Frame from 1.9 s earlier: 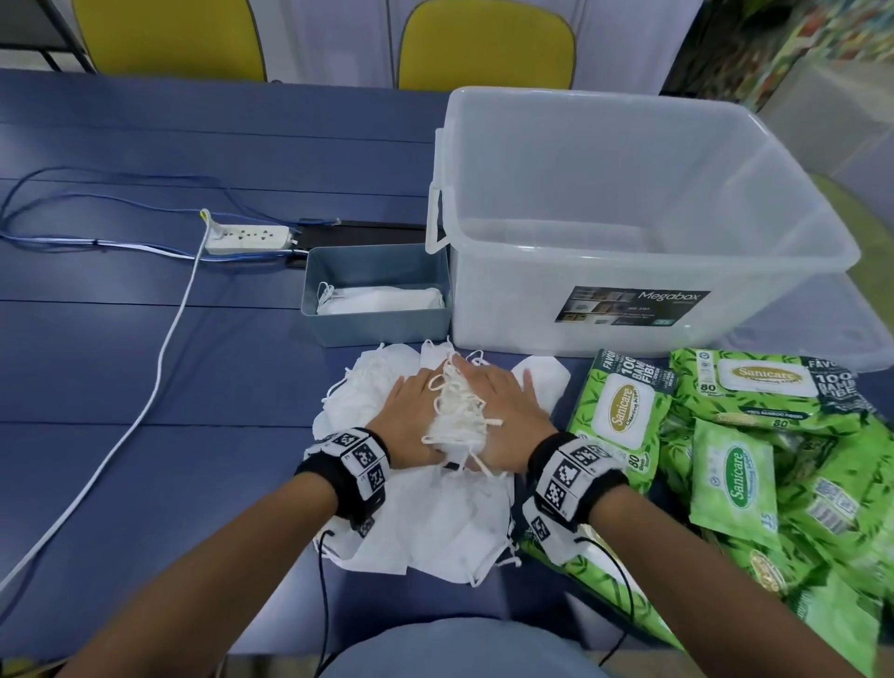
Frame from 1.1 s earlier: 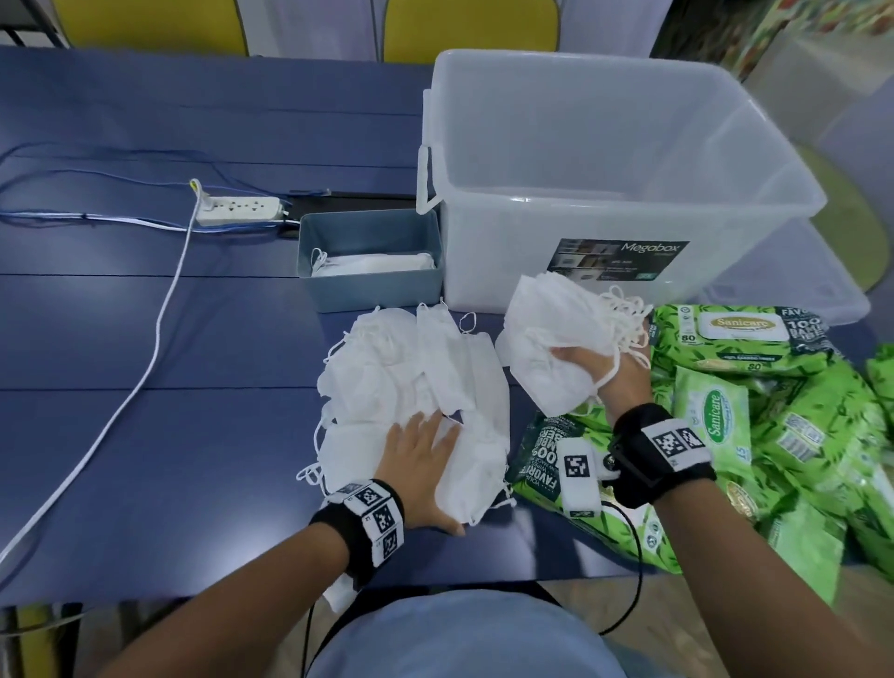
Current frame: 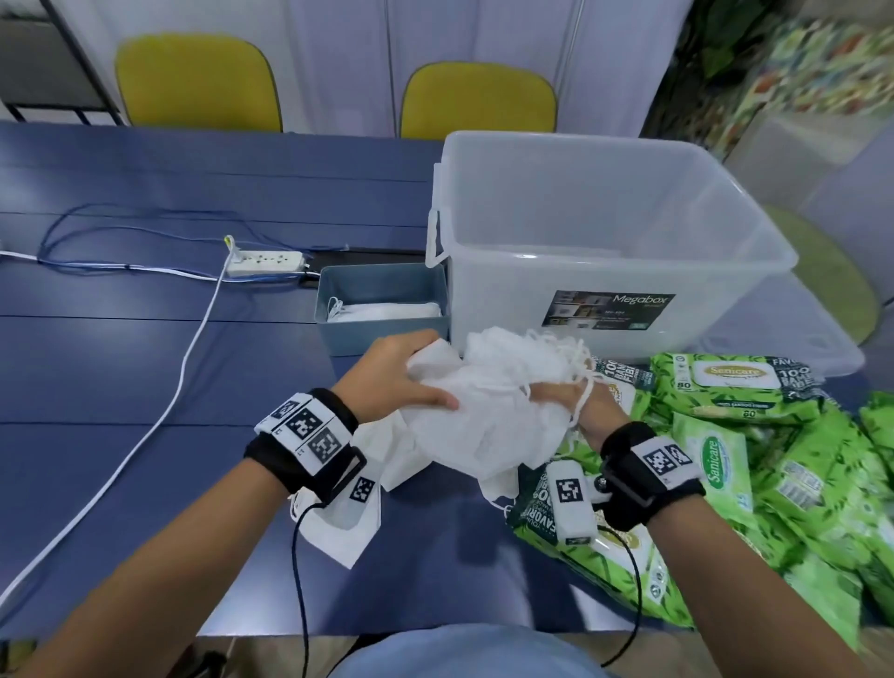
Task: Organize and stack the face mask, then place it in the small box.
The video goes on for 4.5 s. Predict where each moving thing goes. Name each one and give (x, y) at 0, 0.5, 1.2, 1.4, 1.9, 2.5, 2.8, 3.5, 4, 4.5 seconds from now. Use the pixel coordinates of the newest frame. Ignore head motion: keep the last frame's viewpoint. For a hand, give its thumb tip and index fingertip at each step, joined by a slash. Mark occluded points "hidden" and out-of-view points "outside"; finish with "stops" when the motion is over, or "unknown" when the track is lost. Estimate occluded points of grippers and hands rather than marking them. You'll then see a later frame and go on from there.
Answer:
thick stack of white folded masks: (510, 391) (494, 403) (486, 389) (484, 389) (545, 377) (545, 385) (538, 388) (517, 385) (517, 394) (548, 394)
crumpled white masks with ear loop: hidden hidden hidden hidden hidden (325, 367) (296, 378) (249, 444) stops
white folded mask: (342, 524) (342, 524) (342, 524) (342, 524) (342, 524) (342, 524) (342, 524) (339, 517) (334, 487) (409, 436)
white folded mask: hidden hidden hidden hidden (396, 428) (396, 428) (396, 428) (396, 428) (396, 428) (421, 449)
white folded mask: hidden hidden hidden hidden hidden (368, 341) (342, 370) stops
left hand: (462, 400)/(446, 370) (484, 369)/(426, 299) (474, 353)/(433, 336) (431, 329)/(430, 330) (391, 410)/(341, 396) (346, 392)/(345, 395) (323, 389)/(319, 416) (358, 512)/(308, 473) (341, 464)/(331, 441) (413, 451)/(371, 385)
right hand: (526, 389)/(525, 387) (504, 395)/(492, 378) (479, 399)/(475, 368) (482, 403)/(479, 372) (548, 381)/(540, 363) (543, 386)/(542, 363) (538, 390)/(530, 376) (518, 392)/(513, 373) (510, 395)/(511, 381) (545, 402)/(535, 385)

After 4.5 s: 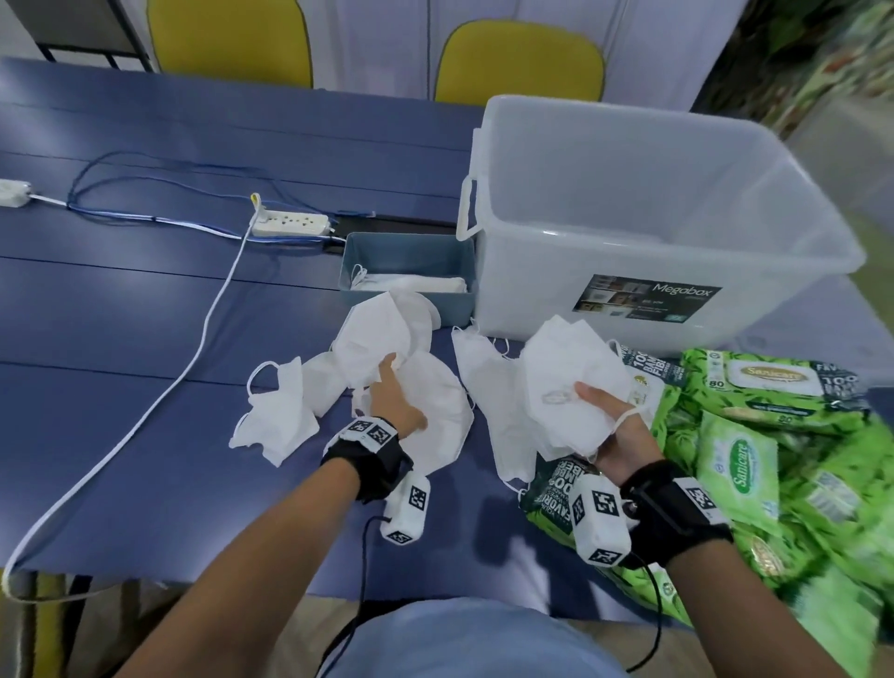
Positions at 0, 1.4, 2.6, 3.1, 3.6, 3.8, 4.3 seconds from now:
thick stack of white folded masks: (576, 382) (537, 385) (550, 381) (540, 364) (534, 346) (525, 351) (508, 364)
white folded mask: (430, 412) (479, 400) hidden hidden hidden hidden hidden
white folded mask: (440, 426) (429, 443) (438, 384) (490, 311) (517, 330) hidden hidden
left hand: (429, 427)/(391, 357) (469, 377)/(466, 339) (426, 339)/(419, 315) (453, 327)/(460, 307) (503, 377)/(516, 345) (506, 355)/(503, 335) (508, 373)/(485, 332)
right hand: (572, 389)/(561, 371) (528, 383)/(529, 382) (562, 379)/(549, 359) (548, 365)/(541, 348) (558, 350)/(537, 341) (543, 354)/(534, 339) (510, 363)/(502, 350)

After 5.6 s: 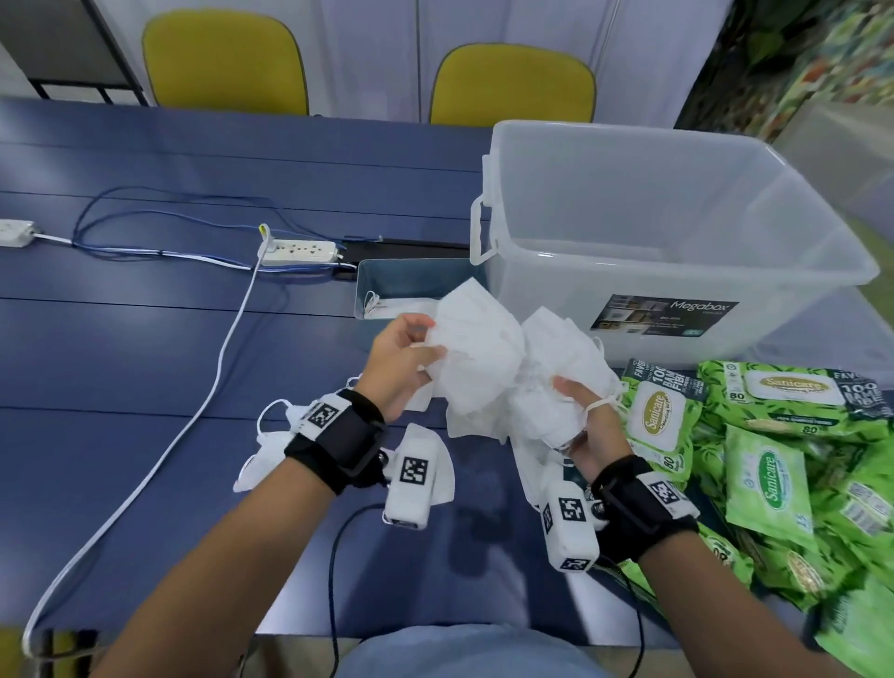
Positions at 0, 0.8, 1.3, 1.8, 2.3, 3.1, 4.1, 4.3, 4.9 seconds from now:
thick stack of white folded masks: (562, 377) (533, 415) (529, 443) (475, 481) (486, 480) (479, 466) (517, 357) (514, 352) (494, 353)
thin bundle of flat white masks: (402, 306) (402, 306) (402, 306) (402, 306) (402, 306) (402, 306) (402, 306) (442, 298) (439, 299)
left hand: (439, 351)/(434, 327) (511, 414)/(484, 375) (520, 485)/(485, 403) (486, 495)/(473, 446) (486, 525)/(480, 426) (494, 501)/(479, 438) (438, 338)/(421, 279) (430, 344)/(423, 284) (428, 342)/(423, 308)
right hand: (551, 377)/(550, 366) (553, 411)/(524, 399) (533, 486)/(545, 422) (472, 526)/(479, 422) (503, 554)/(516, 423) (468, 504)/(475, 404) (518, 371)/(509, 361) (516, 369)/(506, 359) (499, 369)/(485, 363)

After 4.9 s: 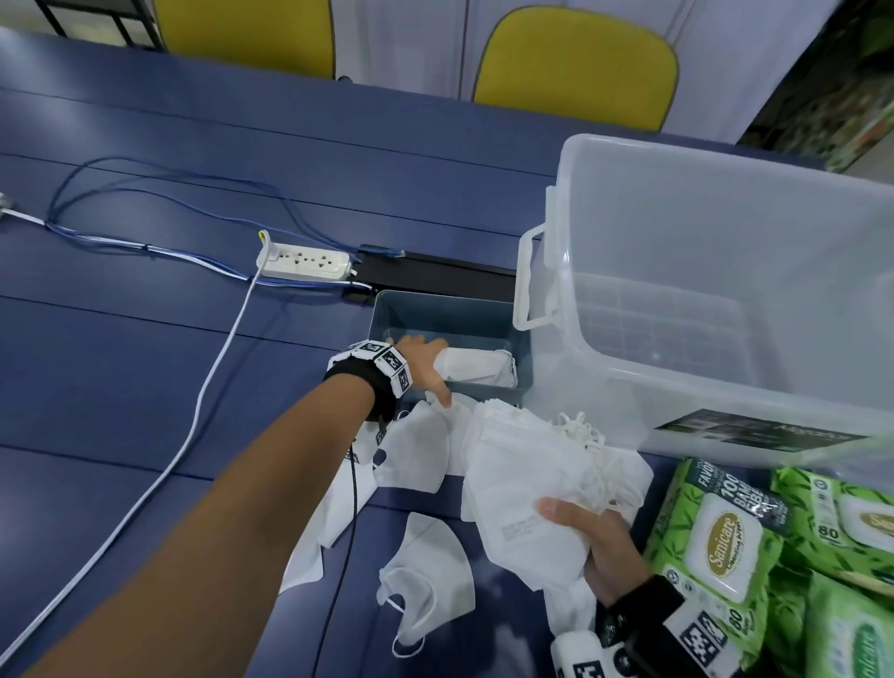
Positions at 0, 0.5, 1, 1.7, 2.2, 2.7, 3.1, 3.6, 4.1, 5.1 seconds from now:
thick stack of white folded masks: (538, 486) (543, 490) (447, 395) (423, 387) (420, 395) (422, 380) (413, 372) (383, 381) (366, 390) (395, 380)
small blue-gray box: (454, 350) (445, 363) (386, 392) (423, 412) (429, 416) (421, 420) (425, 421) (425, 418) (418, 426) (422, 429)
thin bundle of flat white masks: (468, 365) (447, 405) hidden hidden hidden hidden hidden hidden hidden hidden
left hand: (448, 404)/(445, 353) (433, 428)/(452, 386) (407, 450)/(411, 441) (397, 453)/(411, 442) (400, 468)/(428, 448) (405, 462)/(435, 446) (405, 463)/(417, 448) (427, 467)/(439, 433) (428, 465)/(427, 442) (433, 463)/(421, 439)
right hand: (549, 541)/(520, 480) (561, 554)/(527, 481) (448, 416)/(458, 343) (434, 425)/(429, 329) (431, 409)/(427, 363) (436, 389)/(422, 286) (427, 400)/(414, 299) (385, 418)/(358, 327) (362, 439)/(318, 318) (422, 428)/(433, 358)

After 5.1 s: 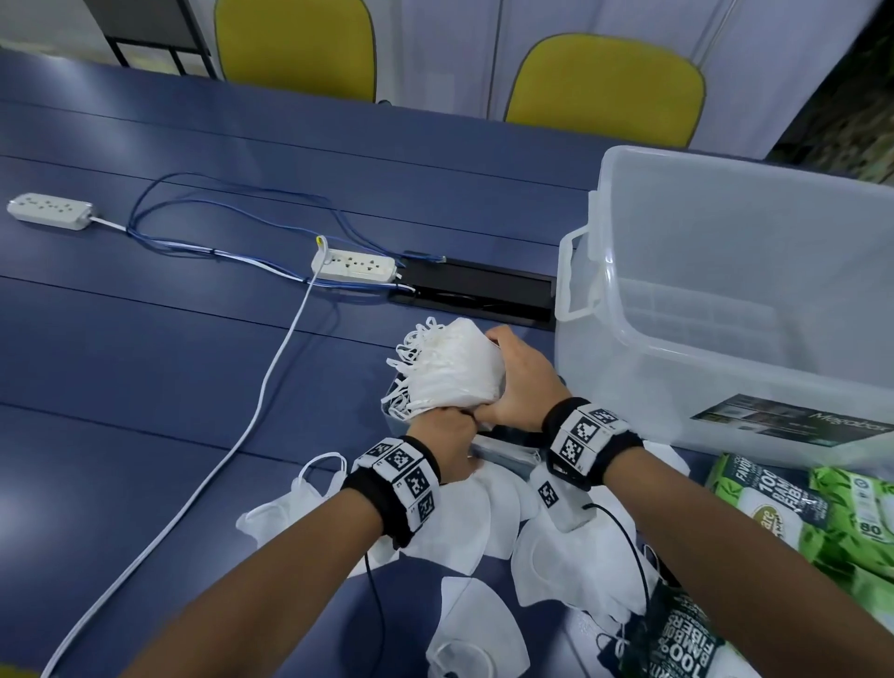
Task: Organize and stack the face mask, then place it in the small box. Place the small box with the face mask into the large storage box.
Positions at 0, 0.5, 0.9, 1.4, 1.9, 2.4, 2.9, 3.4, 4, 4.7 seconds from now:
thick stack of white folded masks: (447, 368) (424, 372) (411, 372) (417, 363) (411, 378) (436, 370) (440, 370) (442, 368) (438, 370) (443, 376)
small blue-gray box: (468, 417) (459, 415) (453, 411) (451, 407) (453, 417) (464, 405) (463, 396) stops
left hand: (478, 449)/(466, 427) (458, 470)/(454, 452) (471, 458)/(455, 461) (470, 446)/(459, 433) (452, 471)/(456, 436) (464, 444)/(464, 426) (458, 437)/(466, 432) (428, 411)/(438, 390) (392, 350)/(392, 335) (475, 501)/(493, 483)
right hand: (472, 412)/(482, 349) (437, 405)/(440, 335) (415, 409)/(425, 333) (412, 392)/(418, 323) (361, 360)/(409, 353) (459, 322)/(471, 324) (468, 348)/(477, 369) (494, 320)/(468, 359) (482, 322)/(449, 349) (579, 573)/(589, 513)

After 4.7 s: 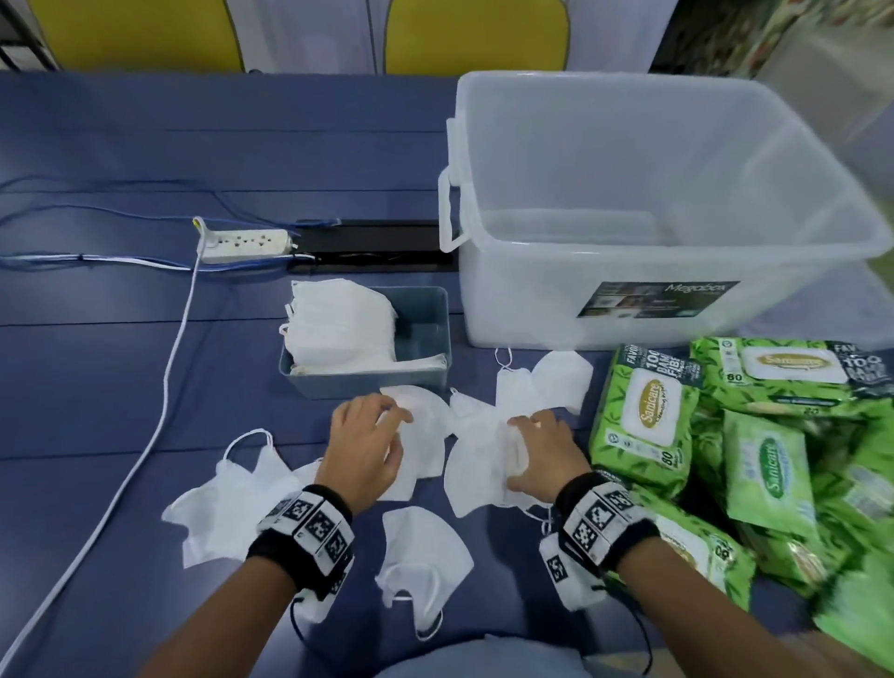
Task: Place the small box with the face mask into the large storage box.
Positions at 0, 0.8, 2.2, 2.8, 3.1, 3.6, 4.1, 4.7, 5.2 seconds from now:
bunch of long white masks: (492, 447) (493, 441) (566, 421) (509, 421) (559, 423) (492, 416) (478, 339) (351, 304) (345, 335)
left hand: (393, 435)/(408, 415) (465, 528)/(485, 476) (487, 385)/(510, 377) (476, 387)/(482, 368) (489, 380)/(501, 362) (474, 395)/(477, 370) (365, 396)/(360, 357) (364, 410)/(363, 373) (357, 402)/(368, 366)
right hand: (505, 477)/(509, 425) (502, 411)/(510, 421) (582, 398)/(589, 398) (627, 375)/(639, 365) (570, 373)/(587, 368) (486, 409)/(502, 385) (485, 352)/(495, 340) (389, 320)/(390, 306) (409, 349)/(384, 326)

